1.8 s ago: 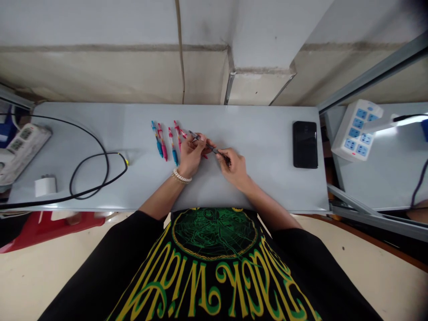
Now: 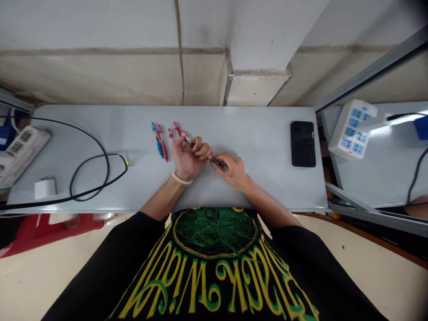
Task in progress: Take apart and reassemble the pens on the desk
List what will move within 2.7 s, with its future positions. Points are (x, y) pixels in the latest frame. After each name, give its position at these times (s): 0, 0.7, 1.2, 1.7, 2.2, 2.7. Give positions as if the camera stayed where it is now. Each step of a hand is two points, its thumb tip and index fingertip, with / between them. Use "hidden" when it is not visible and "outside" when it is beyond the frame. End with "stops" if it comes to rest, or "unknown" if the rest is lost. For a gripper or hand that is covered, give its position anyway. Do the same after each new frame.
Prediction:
left hand: (177, 124)/(192, 149) (174, 130)/(186, 150) (172, 128)/(184, 150) (173, 130)/(184, 151) (173, 128)/(187, 151) (177, 127)/(191, 148)
right hand: (211, 162)/(212, 163) (204, 169)/(207, 164) (205, 168)/(208, 162) (205, 169)/(208, 162) (204, 171)/(207, 164) (209, 164)/(210, 166)

